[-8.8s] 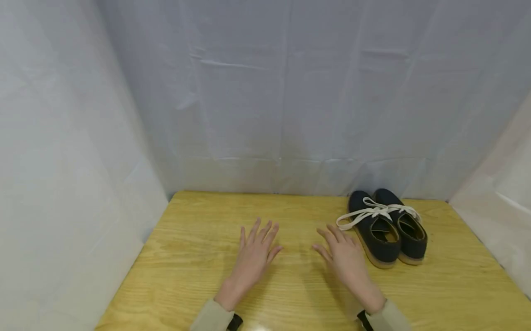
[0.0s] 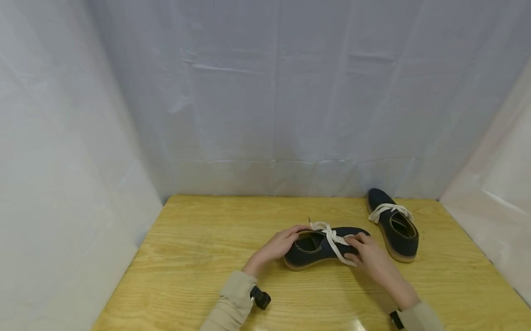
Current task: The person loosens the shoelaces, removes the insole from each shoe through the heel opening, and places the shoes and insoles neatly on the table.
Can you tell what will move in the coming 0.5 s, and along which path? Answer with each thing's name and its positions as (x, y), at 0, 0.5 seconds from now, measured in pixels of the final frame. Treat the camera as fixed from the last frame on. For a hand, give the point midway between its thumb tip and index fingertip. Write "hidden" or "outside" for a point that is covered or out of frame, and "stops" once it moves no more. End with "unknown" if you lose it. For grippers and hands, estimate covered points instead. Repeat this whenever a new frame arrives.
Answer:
right hand: (335, 244) (334, 231)

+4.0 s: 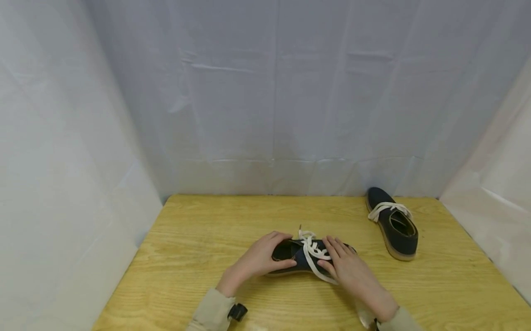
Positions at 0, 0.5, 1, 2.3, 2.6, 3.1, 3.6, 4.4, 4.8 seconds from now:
navy canvas shoe: (308, 257) (305, 258) (302, 261) stops
white shoelace: (309, 247) (307, 250) (304, 252) (300, 254) (301, 255) (300, 255) (297, 254) (292, 247) (294, 252)
left hand: (287, 246) (283, 248) (281, 250) (279, 245) (287, 250) (288, 251) (285, 244) (270, 222) (280, 250)
right hand: (312, 247) (309, 249) (307, 252) (302, 255) stops

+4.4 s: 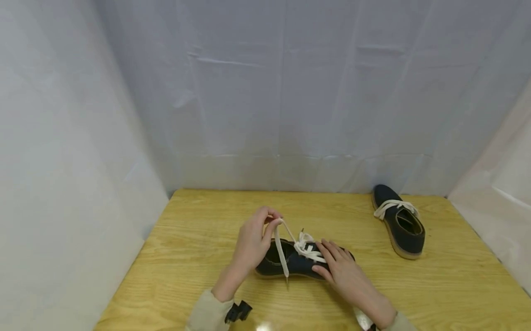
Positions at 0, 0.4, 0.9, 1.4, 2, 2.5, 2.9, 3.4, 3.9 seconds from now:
white shoelace: (297, 244) (298, 249) (298, 247) (301, 248) (298, 245) (295, 243) (299, 248) (304, 252) (302, 248)
left hand: (274, 218) (284, 247) (287, 229) (288, 239) (281, 223) (266, 212) (282, 235) (292, 245) (285, 231)

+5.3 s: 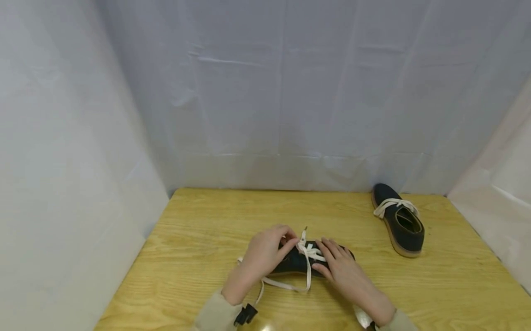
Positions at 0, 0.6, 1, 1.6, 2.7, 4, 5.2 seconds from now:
left hand: (291, 240) (286, 239) (283, 214) (293, 223) (300, 242) (293, 228) (298, 247)

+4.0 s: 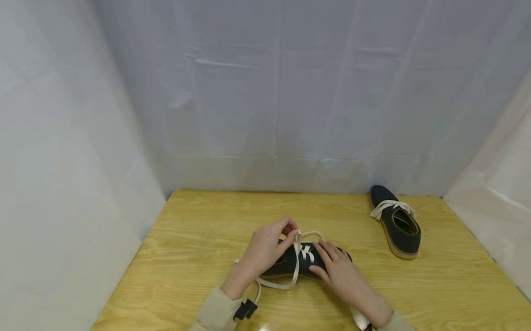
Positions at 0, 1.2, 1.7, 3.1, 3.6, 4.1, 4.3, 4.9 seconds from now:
white shoelace: (300, 250) (304, 256) (298, 253) (306, 256) (301, 259) stops
left hand: (291, 230) (295, 250) (287, 224) (314, 226) (303, 234) (289, 241) (292, 247) (308, 226)

